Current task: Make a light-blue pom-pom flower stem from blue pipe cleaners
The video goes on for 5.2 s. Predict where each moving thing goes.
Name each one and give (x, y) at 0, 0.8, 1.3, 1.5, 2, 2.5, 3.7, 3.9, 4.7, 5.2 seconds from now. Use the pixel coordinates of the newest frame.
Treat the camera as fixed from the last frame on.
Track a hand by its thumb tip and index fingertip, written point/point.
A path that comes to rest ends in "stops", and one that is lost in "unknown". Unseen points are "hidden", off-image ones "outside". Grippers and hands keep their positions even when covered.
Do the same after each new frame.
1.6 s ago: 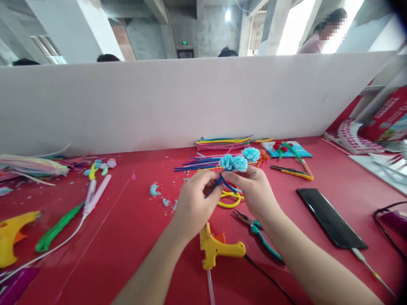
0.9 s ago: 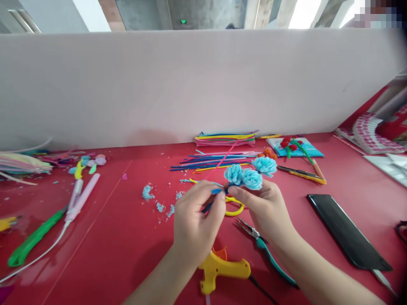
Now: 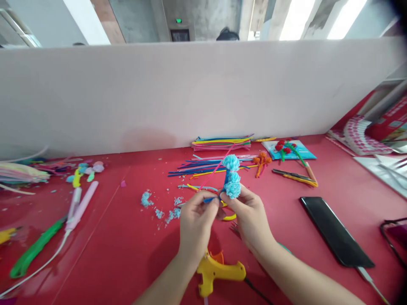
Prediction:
light-blue pom-pom flower sprig with blue pipe-cleaner stem: (228, 185) (223, 173) (229, 176) (227, 180) (231, 178) (231, 180) (229, 184) stops
left hand: (219, 200)/(220, 204) (218, 196)/(220, 197) (221, 198)/(223, 197) (219, 191)/(224, 196) (228, 194)/(229, 195) (229, 195)/(226, 189) (229, 195)/(225, 193) (227, 194)/(223, 189) (232, 197)/(233, 197) (233, 199)/(231, 199)
right hand: (224, 196)/(225, 198) (227, 190)/(227, 197) (229, 188)/(232, 197) (230, 187)/(229, 193) (232, 186)/(233, 194) (229, 186)/(234, 192) (236, 182)/(239, 188) (233, 184)/(237, 191) (234, 187)/(234, 193) (237, 186)/(232, 188)

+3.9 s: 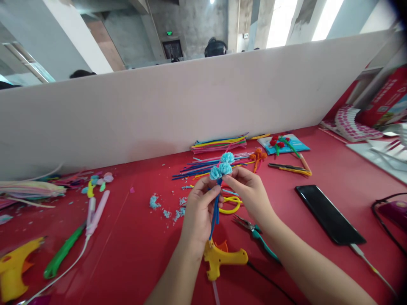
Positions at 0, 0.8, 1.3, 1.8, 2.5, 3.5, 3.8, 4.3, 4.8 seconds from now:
left hand: (221, 187)/(218, 183) (224, 188)/(225, 188) (225, 190)/(224, 190) (221, 189)/(218, 190) (224, 190)/(221, 187) (222, 188)/(220, 185) (220, 187)/(218, 185) (228, 192)/(226, 188) (221, 191)/(217, 191)
right hand: (225, 178)/(229, 184) (225, 180)/(226, 185) (227, 178)/(224, 181) (227, 180)/(228, 181) (230, 178)/(234, 181) (231, 176)/(230, 171) (226, 185)/(224, 177) (234, 186)/(229, 173) (231, 189)/(219, 178)

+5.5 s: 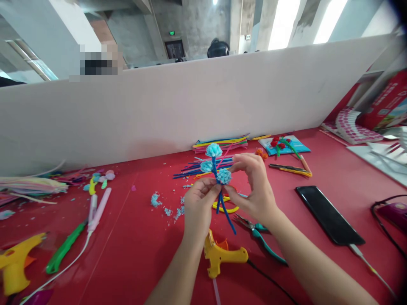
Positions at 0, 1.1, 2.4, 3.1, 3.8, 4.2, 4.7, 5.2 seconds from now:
light-blue pom-pom flower sprig with blue pipe-cleaner stem: (217, 176) (220, 178) (218, 176) (219, 177) (220, 182) (214, 179) (224, 188) (228, 181)
left hand: (220, 185)/(217, 184) (221, 189)/(221, 188) (219, 189)/(219, 188) (220, 185)/(219, 180) (224, 196)/(229, 201) (214, 192)/(215, 197) (222, 198)/(224, 204) (223, 199)/(222, 194)
right hand: (232, 184)/(235, 160) (227, 189)/(220, 181) (225, 186)/(226, 177) (226, 185)/(223, 183) (227, 189)/(229, 193) (222, 190)/(221, 194) (226, 198)/(221, 190) (226, 189)/(228, 184)

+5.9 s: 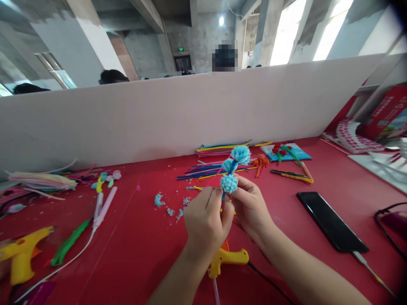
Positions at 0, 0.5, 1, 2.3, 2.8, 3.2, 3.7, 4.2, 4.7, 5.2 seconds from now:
light-blue pom-pom flower sprig with blue pipe-cleaner stem: (230, 181) (230, 182) (227, 174) (229, 180) (223, 172) (230, 175) (229, 180) (224, 176) (227, 178) (225, 171)
left hand: (222, 200)/(226, 193) (223, 196)/(231, 207) (222, 192)/(226, 194) (226, 194)/(229, 202) (213, 187)/(215, 189) (219, 192)/(221, 191) (225, 193)/(226, 203) (222, 193)/(224, 195) (224, 195)/(226, 201) (219, 186)/(220, 188)
right hand: (226, 187)/(227, 185) (228, 194)/(226, 193) (224, 185)/(227, 188) (228, 191)/(224, 190) (223, 183)/(224, 189) (226, 184)/(231, 188) (227, 190)/(230, 191) (227, 185)/(227, 185) (226, 188)/(227, 194) (227, 179)/(227, 186)

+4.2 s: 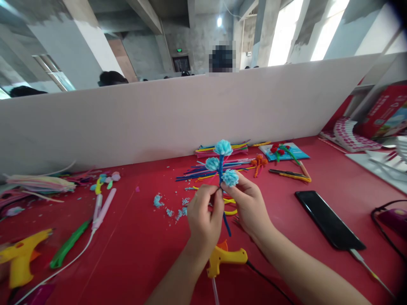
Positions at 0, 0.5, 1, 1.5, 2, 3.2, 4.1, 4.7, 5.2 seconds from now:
light-blue pom-pom flower sprig with blue pipe-cleaner stem: (221, 176) (224, 178) (223, 172) (228, 173) (227, 180) (231, 174) stops
left hand: (219, 193)/(221, 195) (221, 195)/(223, 201) (216, 187)/(218, 189) (219, 190)/(221, 192) (223, 190)/(226, 196) (219, 185)/(227, 186) (218, 190)/(220, 197) (219, 194)/(222, 188) (222, 194)/(224, 190)
right hand: (224, 185)/(224, 185) (223, 188)/(224, 194) (224, 180)/(224, 186) (225, 182)/(229, 188) (227, 184)/(231, 188) (232, 176)/(236, 182) (226, 184)/(229, 185) (227, 181)/(230, 183) (226, 184)/(228, 187)

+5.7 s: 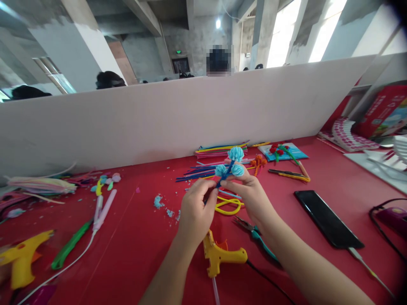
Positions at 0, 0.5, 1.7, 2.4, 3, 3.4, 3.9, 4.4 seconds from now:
light-blue pom-pom flower sprig with blue pipe-cleaner stem: (227, 173) (226, 176) (228, 175) (227, 174) (227, 176) (230, 174) (228, 173) (216, 176)
left hand: (218, 191)/(221, 188) (223, 190)/(221, 184) (215, 188)/(217, 191) (219, 191)/(219, 192) (222, 190)/(224, 197) (219, 191)/(220, 193) (220, 188)/(223, 196) (212, 185)/(214, 180)

